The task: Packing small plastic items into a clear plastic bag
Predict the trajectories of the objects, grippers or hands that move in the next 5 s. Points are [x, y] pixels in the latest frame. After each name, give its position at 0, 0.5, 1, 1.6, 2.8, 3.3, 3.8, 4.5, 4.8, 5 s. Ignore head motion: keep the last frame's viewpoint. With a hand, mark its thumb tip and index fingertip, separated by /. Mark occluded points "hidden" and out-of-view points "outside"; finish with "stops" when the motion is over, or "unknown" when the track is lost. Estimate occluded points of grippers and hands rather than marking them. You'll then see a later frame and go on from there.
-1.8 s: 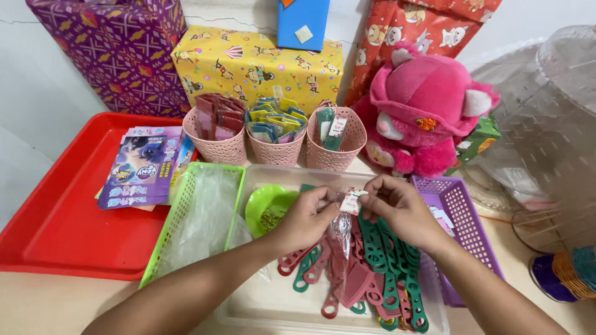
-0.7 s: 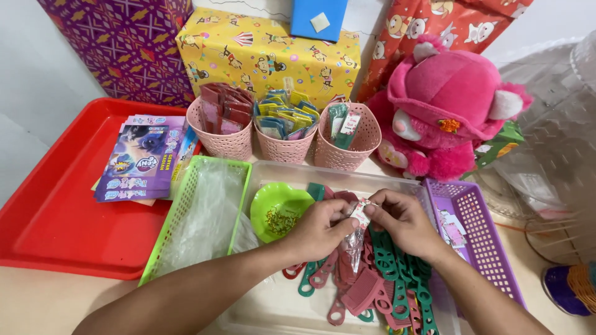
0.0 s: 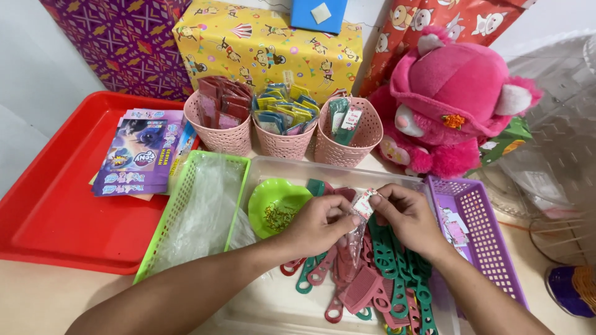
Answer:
clear plastic bag: [352, 242] [353, 234] [354, 237] [352, 234] [354, 241] [351, 230] [344, 231] stops
small white printed label: [364, 204] [369, 201] [366, 214] [377, 204] [366, 221] [364, 218] [374, 200] stops
left hand: [359, 221]/[358, 218] [353, 213]/[355, 216] [354, 209]/[360, 220] [352, 213]/[354, 215] [355, 221]/[357, 220] [351, 207]/[357, 214] [355, 217]/[352, 215] [360, 220]/[354, 220] stops
right hand: [373, 199]/[371, 209] [382, 193]/[376, 198] [373, 205]/[374, 199] [385, 193]/[387, 181] [366, 214]/[364, 217] [369, 209]/[359, 203] [387, 192]/[383, 191] stops

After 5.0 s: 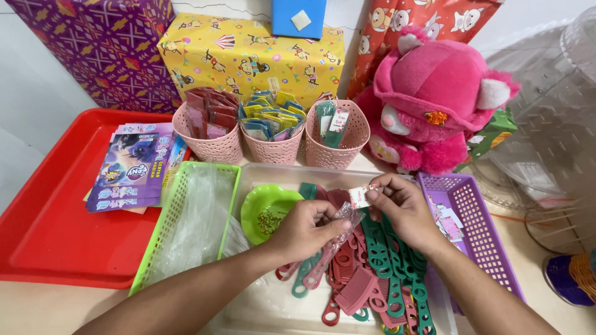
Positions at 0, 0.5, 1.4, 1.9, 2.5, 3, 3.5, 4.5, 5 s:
small white printed label: [360, 196] [356, 205] [348, 208] [344, 209] [344, 211] [343, 214] [344, 216] [342, 218] [341, 221]
right hand: [370, 192]/[369, 190] [366, 197]/[363, 196] [361, 202]/[361, 193] [360, 212]/[357, 201] [358, 213]/[355, 203] [356, 218]/[352, 207] [354, 221]/[352, 208] [354, 217]/[354, 213] [350, 220]/[347, 215]

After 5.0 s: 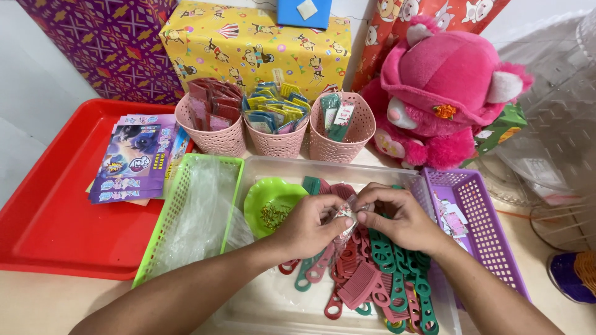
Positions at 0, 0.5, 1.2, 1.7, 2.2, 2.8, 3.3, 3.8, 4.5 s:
left hand: [349, 219]/[352, 215] [350, 219]/[352, 217] [345, 213]/[347, 201] [338, 217]/[341, 218] [347, 209]/[345, 211] [341, 208]/[339, 213] stops
right hand: [354, 216]/[351, 211] [371, 204]/[365, 189] [357, 208]/[363, 209] [366, 205]/[365, 207] [365, 200]/[364, 193] [355, 201]/[353, 201] [348, 201]/[347, 202] [348, 200]/[351, 209] [351, 198]/[354, 210]

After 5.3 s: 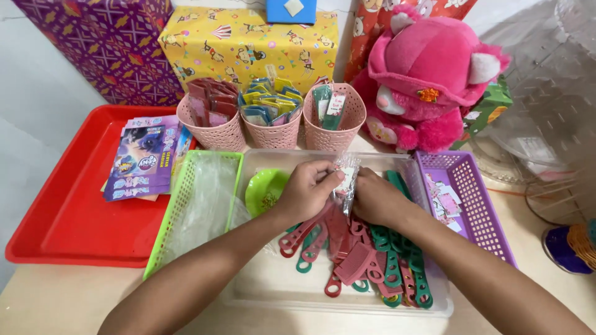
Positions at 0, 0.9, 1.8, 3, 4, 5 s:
clear plastic bag: [342, 199] [345, 205] [348, 211] [349, 211] [347, 206] [341, 222]
small white printed label: [344, 181] [347, 193] [350, 201] [352, 200] [351, 196] [345, 201]
blue plastic comb: hidden hidden [414, 259] [415, 217] [361, 215] [362, 188]
left hand: [341, 172]/[340, 183] [344, 188]/[338, 199] [350, 197]/[348, 206] [358, 195]/[349, 207] [353, 191]/[348, 200] [350, 189]/[345, 199]
right hand: [345, 200]/[345, 190] [351, 214]/[366, 195] [371, 208]/[376, 189] [410, 183]/[408, 180] [370, 181]/[365, 174] [365, 179]/[361, 172]

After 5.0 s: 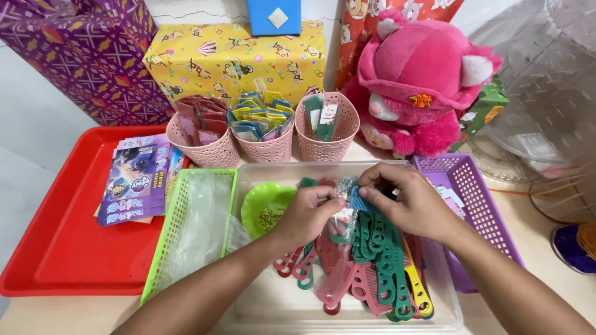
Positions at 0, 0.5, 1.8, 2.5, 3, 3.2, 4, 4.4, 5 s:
blue plastic comb: [359, 200] [354, 209] [386, 178] [370, 181] [370, 181] [372, 180] [370, 178] [381, 159] [392, 159]
left hand: [347, 202]/[343, 213] [350, 205]/[333, 219] [340, 206]/[335, 213] [339, 196]/[340, 203] [341, 197]/[341, 201] [343, 198]/[344, 201] [342, 202]/[342, 199] [343, 206]/[342, 209] [350, 213]/[347, 216]
right hand: [362, 192]/[358, 184] [355, 198]/[351, 195] [394, 179]/[373, 171] [370, 188]/[356, 198] [372, 185]/[362, 194] [373, 186]/[359, 191] [380, 186]/[359, 171] [381, 176]/[382, 165] [387, 168]/[391, 164]

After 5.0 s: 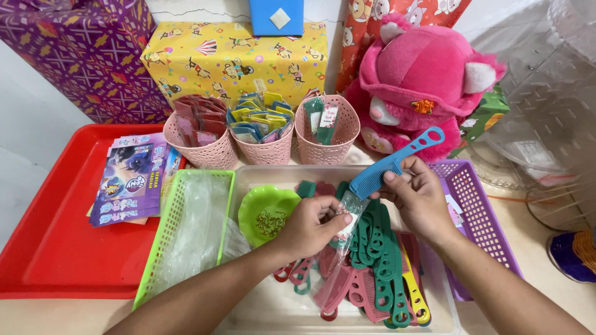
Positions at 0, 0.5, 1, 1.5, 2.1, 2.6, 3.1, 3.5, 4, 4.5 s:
clear plastic bag: [341, 244] [340, 239] [339, 244] [338, 248] [341, 237] [342, 243] [337, 248] [342, 246] [351, 248] [366, 239]
small white printed label: [346, 225] [346, 222] [346, 219] [346, 218] [346, 219] [343, 238] [332, 259] [336, 264] [338, 280] [356, 274]
blue plastic comb: [393, 164] [383, 167] [376, 172] [373, 176] [370, 181] [359, 192] [346, 219] [349, 222] [355, 239] [368, 234]
left hand: [350, 217]/[347, 220] [347, 213]/[346, 215] [353, 222]/[352, 212] [351, 226]/[344, 189] [355, 223]/[349, 213] [354, 224]/[350, 217] [354, 221]/[352, 215] [359, 229]/[362, 211] [370, 215]/[372, 216] [387, 195]/[391, 186]
right hand: [388, 172]/[392, 168] [382, 178]/[385, 172] [374, 182]/[377, 178] [370, 186]/[375, 181] [371, 185]/[380, 165] [362, 197]/[378, 164] [359, 206]/[362, 163] [367, 196]/[367, 169] [382, 191]/[377, 194] [394, 191]/[390, 185]

